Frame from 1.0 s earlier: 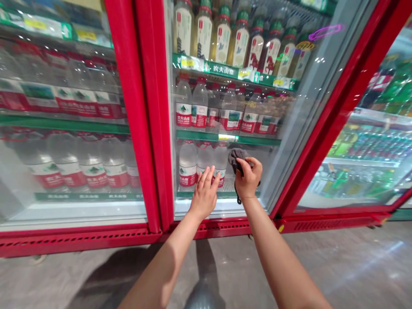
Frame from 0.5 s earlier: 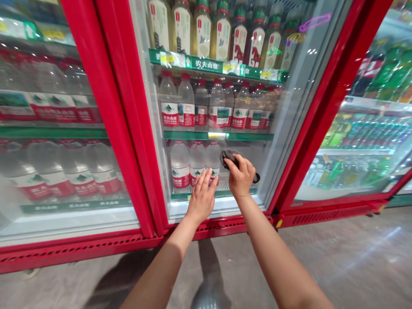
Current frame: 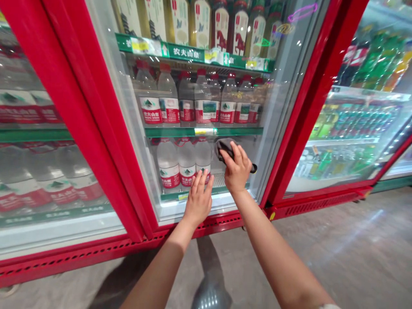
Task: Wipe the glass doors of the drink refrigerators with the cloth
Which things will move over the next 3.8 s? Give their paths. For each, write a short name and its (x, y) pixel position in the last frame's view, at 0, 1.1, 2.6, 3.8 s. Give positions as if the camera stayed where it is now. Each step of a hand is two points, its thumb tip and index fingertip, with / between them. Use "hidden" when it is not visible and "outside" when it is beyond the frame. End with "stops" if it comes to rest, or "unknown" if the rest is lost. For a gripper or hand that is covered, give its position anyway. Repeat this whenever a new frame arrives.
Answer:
dark gray cloth: (225, 151) (256, 160) (275, 159) (283, 130)
left hand: (207, 193)/(214, 175) (218, 182)/(223, 159) (245, 171)/(257, 150) (244, 168)/(258, 152)
right hand: (229, 163)/(220, 152) (257, 168)/(250, 156) (279, 162)/(271, 154) (282, 143)/(281, 127)

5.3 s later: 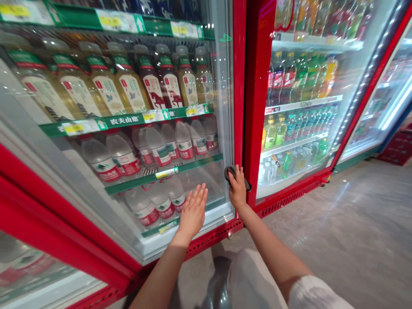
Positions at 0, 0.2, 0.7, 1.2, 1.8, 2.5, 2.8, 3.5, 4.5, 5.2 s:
dark gray cloth: (231, 175) (235, 157) (240, 152) (239, 158) (235, 162) (232, 160) (224, 175) (219, 159) (188, 178) (174, 207)
left hand: (201, 209)/(208, 189) (200, 207)/(207, 188) (208, 196)/(216, 177) (215, 187)/(221, 166) (214, 187)/(220, 169) (204, 196)/(211, 179) (202, 199)/(207, 181) (186, 199)/(190, 182) (164, 213)/(163, 196) (157, 217)/(147, 199)
right hand: (233, 184)/(225, 169) (234, 170)/(233, 153) (237, 164)/(239, 148) (239, 167)/(238, 152) (236, 172)/(229, 158) (233, 166)/(232, 154) (226, 178)/(221, 171) (215, 167)/(214, 157) (191, 186)/(184, 171) (182, 208)/(169, 201)

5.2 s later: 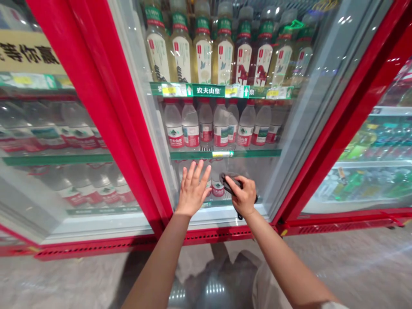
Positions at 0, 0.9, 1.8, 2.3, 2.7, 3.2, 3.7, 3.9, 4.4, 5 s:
dark gray cloth: (229, 184) (200, 177) (170, 183) (164, 186) (165, 186) (159, 170) (156, 162) (156, 160) (129, 127) (168, 212)
left hand: (210, 188)/(210, 167) (185, 189)/(182, 172) (157, 195)/(152, 179) (147, 199)/(142, 182) (147, 200)/(142, 183) (146, 195)/(140, 178) (144, 193)/(139, 175) (139, 195)/(134, 175) (135, 193)/(130, 173) (127, 205)/(131, 184)
right hand: (236, 188)/(226, 177) (205, 179)/(192, 169) (176, 182)/(162, 175) (169, 185)/(158, 180) (169, 188)/(158, 182) (164, 173)/(150, 166) (160, 165)/(145, 158) (166, 166)/(146, 158) (130, 133)/(116, 125) (165, 218)/(152, 216)

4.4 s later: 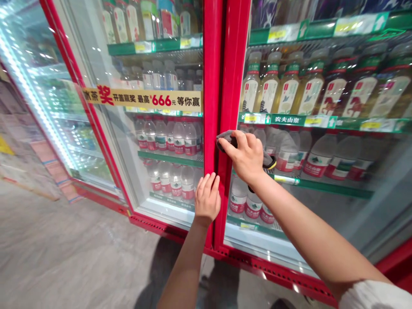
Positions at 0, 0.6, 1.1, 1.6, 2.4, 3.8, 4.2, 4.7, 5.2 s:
dark gray cloth: (229, 142) (228, 216) (229, 171) (235, 81) (244, 157) (286, 175) (323, 169) (338, 177) (374, 173)
left hand: (215, 191)/(219, 175) (208, 199)/(214, 183) (211, 191)/(215, 174) (217, 182)/(223, 162) (216, 185)/(224, 167) (258, 188)/(269, 167) (279, 184)/(281, 159) (291, 185)/(296, 159) (326, 190)/(351, 162)
right hand: (228, 146)/(220, 139) (225, 221)/(216, 214) (228, 175)/(218, 169) (230, 87)/(225, 74) (247, 167)/(237, 157) (285, 178)/(278, 165) (318, 177)/(314, 159) (338, 184)/(332, 165) (372, 181)/(365, 158)

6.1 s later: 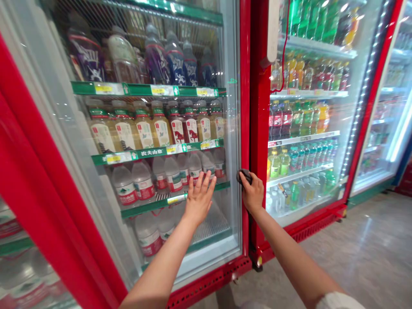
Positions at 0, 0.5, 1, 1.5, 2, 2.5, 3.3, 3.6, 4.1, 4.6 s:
dark gray cloth: (244, 177) (244, 180) (234, 157) (224, 163) (209, 164) (193, 151) (179, 157) (166, 172) (154, 177) (110, 169)
left hand: (211, 202)/(215, 177) (216, 197)/(221, 171) (210, 193)/(215, 167) (200, 194)/(203, 167) (181, 198)/(179, 170) (191, 185)/(189, 162) (185, 178)/(188, 159) (172, 184)/(179, 168) (159, 189)/(171, 172) (117, 188)/(127, 166)
right hand: (247, 181)/(239, 170) (246, 187)/(239, 176) (234, 162)/(229, 152) (228, 168)/(217, 162) (212, 170)/(200, 161) (206, 148)/(201, 136) (197, 158)/(193, 157) (195, 163)/(191, 161) (182, 174)/(175, 170) (171, 180)/(164, 176)

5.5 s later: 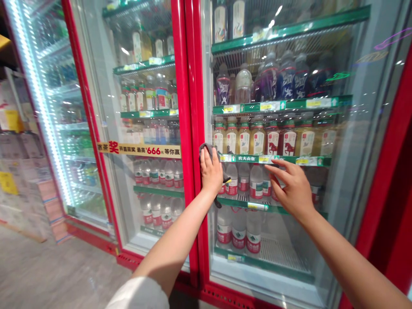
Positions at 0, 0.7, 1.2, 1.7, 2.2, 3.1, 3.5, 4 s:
dark gray cloth: (209, 156) (203, 157) (195, 137) (195, 158) (193, 132) (206, 172) (206, 138) (213, 139)
left hand: (218, 165)/(213, 150) (206, 170)/(214, 154) (203, 147)/(204, 133) (204, 169)/(205, 156) (204, 143)/(203, 128) (212, 183)/(219, 169) (217, 145)/(209, 130) (226, 149)/(224, 133)
right hand: (271, 176)/(263, 168) (267, 182)/(259, 176) (254, 175)/(248, 169) (245, 182)/(238, 170) (243, 166)/(232, 156) (240, 163)/(230, 150) (242, 162)/(231, 151) (252, 161)/(237, 155)

